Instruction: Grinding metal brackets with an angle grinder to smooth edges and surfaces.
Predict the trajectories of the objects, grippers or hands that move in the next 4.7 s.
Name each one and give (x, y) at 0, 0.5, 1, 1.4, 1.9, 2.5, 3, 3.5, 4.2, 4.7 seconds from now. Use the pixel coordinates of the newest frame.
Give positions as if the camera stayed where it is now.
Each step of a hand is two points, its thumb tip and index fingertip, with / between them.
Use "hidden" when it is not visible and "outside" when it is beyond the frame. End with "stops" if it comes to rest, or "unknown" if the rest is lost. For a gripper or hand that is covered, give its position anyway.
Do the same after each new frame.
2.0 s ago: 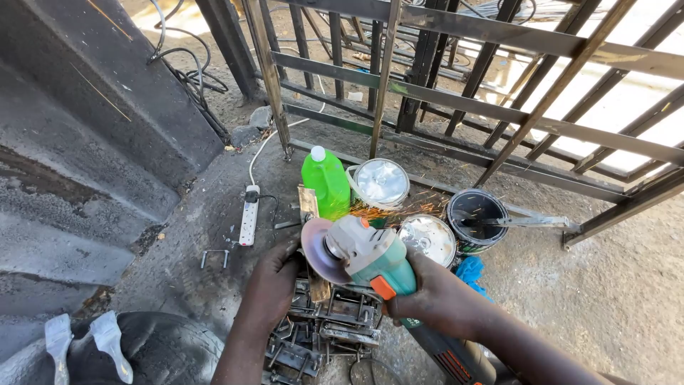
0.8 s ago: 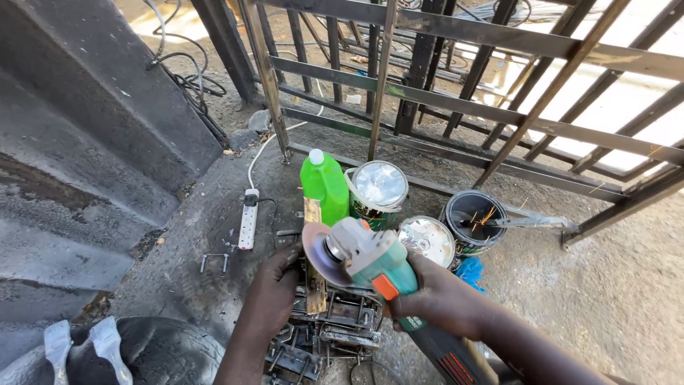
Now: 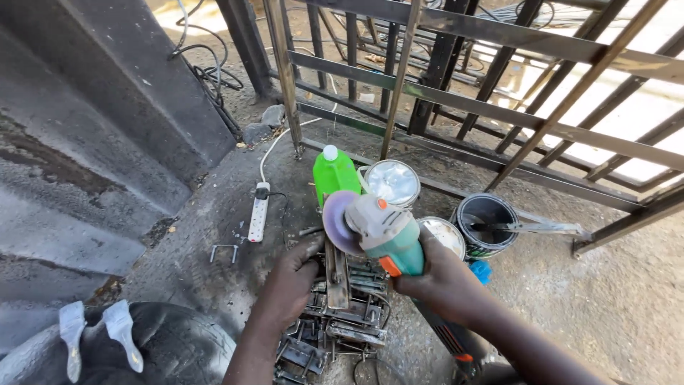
teal angle grinder: (398, 246) (394, 257) (396, 250) (412, 235) (411, 238) (426, 226) (392, 263) (387, 273) stops
metal bracket with bolts: (336, 267) (333, 267) (331, 259) (333, 250) (321, 230) (304, 239) (284, 241) (287, 241) (283, 243) (292, 242)
left hand: (314, 264)/(318, 235) (320, 260)/(322, 244) (316, 264)/(322, 235) (330, 253)/(325, 239) (311, 255)/(322, 226) (303, 243)/(299, 237) (281, 225)/(274, 260) (284, 226)/(284, 254) (279, 229)/(280, 251) (288, 226)/(257, 249)
right hand: (392, 284)/(395, 239) (399, 297)/(397, 232) (399, 288)/(405, 250) (405, 274)/(413, 232) (401, 278)/(412, 237) (417, 263)/(429, 235) (404, 301)/(413, 262) (403, 307)/(410, 273) (404, 309)/(406, 268) (404, 310)/(405, 264)

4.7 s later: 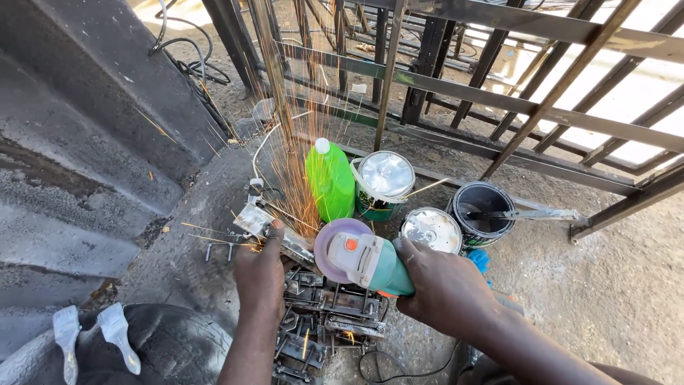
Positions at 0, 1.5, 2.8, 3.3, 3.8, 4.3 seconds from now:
metal bracket with bolts: (284, 237) (275, 238) (260, 240) stops
left hand: (279, 221)/(250, 245) (286, 223)/(267, 245) (261, 223)/(228, 246) (259, 220)/(225, 245) (260, 221)/(228, 244) (247, 219)/(241, 254)

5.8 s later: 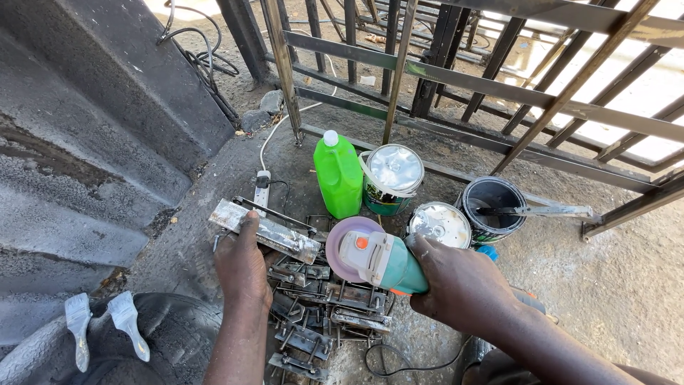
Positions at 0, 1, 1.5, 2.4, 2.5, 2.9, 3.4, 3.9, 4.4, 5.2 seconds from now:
teal angle grinder: (395, 265) (391, 269) (389, 275) (410, 237) (412, 235) (417, 233) (428, 223) (426, 225) (435, 215) (446, 205)
metal bracket with bolts: (265, 231) (278, 228) (282, 228) (256, 229) (257, 229) (254, 223) (255, 223) (255, 227) (296, 287) (311, 257)
left hand: (251, 212)/(256, 230) (268, 214)/(271, 239) (275, 215)/(285, 234) (237, 216)/(239, 233) (237, 217)/(228, 234) (246, 221)/(245, 223) (238, 234)/(237, 219) (281, 238)/(234, 221) (302, 288)/(280, 280) (292, 254)/(292, 254)
right hand: (417, 299)/(417, 261) (411, 310)/(408, 259) (409, 314)/(409, 270) (413, 279)/(424, 239) (411, 277)/(417, 237) (404, 268)/(410, 244) (416, 254)/(420, 235) (415, 255)/(417, 237) (419, 247)/(424, 227) (426, 234)/(432, 218)

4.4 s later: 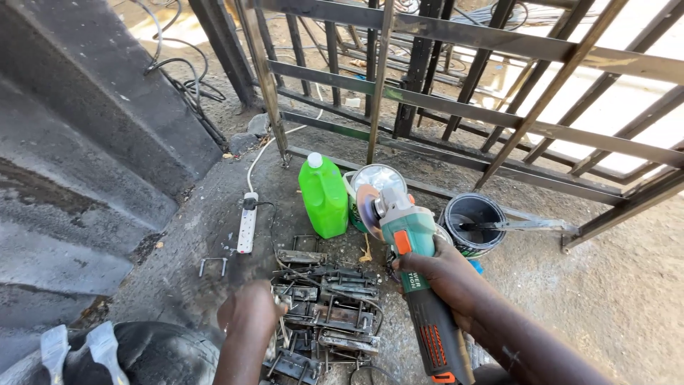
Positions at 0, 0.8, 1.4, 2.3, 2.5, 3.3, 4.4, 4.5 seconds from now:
teal angle grinder: (410, 235) (421, 225) (423, 225) (371, 275) stops
metal bracket with bolts: (280, 310) (295, 279) (263, 249) (284, 253) stops
left hand: (286, 311)/(265, 304) (276, 277)/(276, 277) (258, 263)/(256, 256) (255, 236)/(274, 229) stops
right hand: (396, 266)/(402, 247) (402, 253)/(408, 237) (407, 252)/(413, 238) (364, 313)/(367, 284) (364, 313)/(365, 282) stops

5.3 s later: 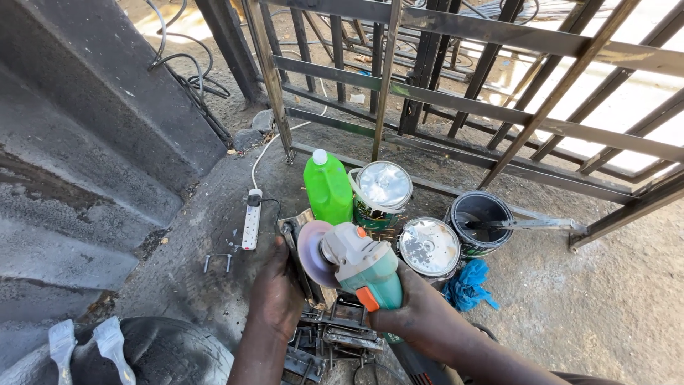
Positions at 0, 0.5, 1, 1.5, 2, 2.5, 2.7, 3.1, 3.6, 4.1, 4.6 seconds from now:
teal angle grinder: (376, 280) (374, 287) (377, 289) (384, 281) (385, 275) (386, 274) (388, 272) (385, 275) (376, 272) (375, 274) (390, 257)
metal bracket with bolts: (300, 263) (293, 257) (292, 255) (299, 264) (286, 260) (303, 266) (304, 268) (301, 276) (302, 280) (307, 289) (305, 267)
left hand: (280, 239)/(299, 232) (273, 236)/(292, 231) (272, 238)/(292, 234) (279, 237)/(286, 231) (264, 231)/(286, 239) (279, 237)/(296, 237) (280, 236)/(295, 242) (281, 238)/(296, 238) (280, 242)/(295, 260) (284, 241)/(303, 245) (282, 233)/(279, 236)
right hand: (365, 317)/(364, 271) (364, 324)/(360, 271) (366, 330)/(360, 281) (379, 320)/(376, 296) (383, 315)/(379, 284) (383, 315)/(382, 284) (384, 312)/(379, 279) (379, 317)/(374, 281) (374, 310)/(376, 262) (377, 314)/(375, 260) (388, 294)/(406, 251)

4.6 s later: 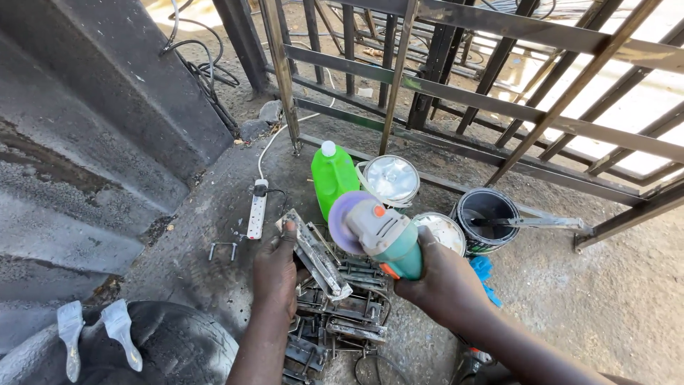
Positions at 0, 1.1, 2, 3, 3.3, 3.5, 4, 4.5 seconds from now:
teal angle grinder: (398, 250) (388, 275) (385, 270) (389, 268) (406, 253) (414, 246) (420, 253) (424, 245)
metal bracket with bolts: (314, 257) (272, 241) (266, 243) outside outside hidden hidden hidden
metal bracket with bolts: (354, 307) (354, 307) (354, 307) (354, 307) (354, 307) (354, 307) (350, 302) (319, 274)
left hand: (292, 223)/(287, 226) (232, 222)/(245, 232) (227, 230)/(224, 242) outside (255, 315)/(246, 310) (319, 314)/(324, 318) (366, 297)/(360, 294) (290, 242)/(290, 242)
right hand: (395, 286)/(414, 244) (403, 313)/(409, 276) (395, 306)/(401, 265) (381, 298)/(382, 285) (393, 278)/(398, 274) (401, 267)/(402, 267) (409, 271)/(408, 279) (408, 265)/(408, 265)

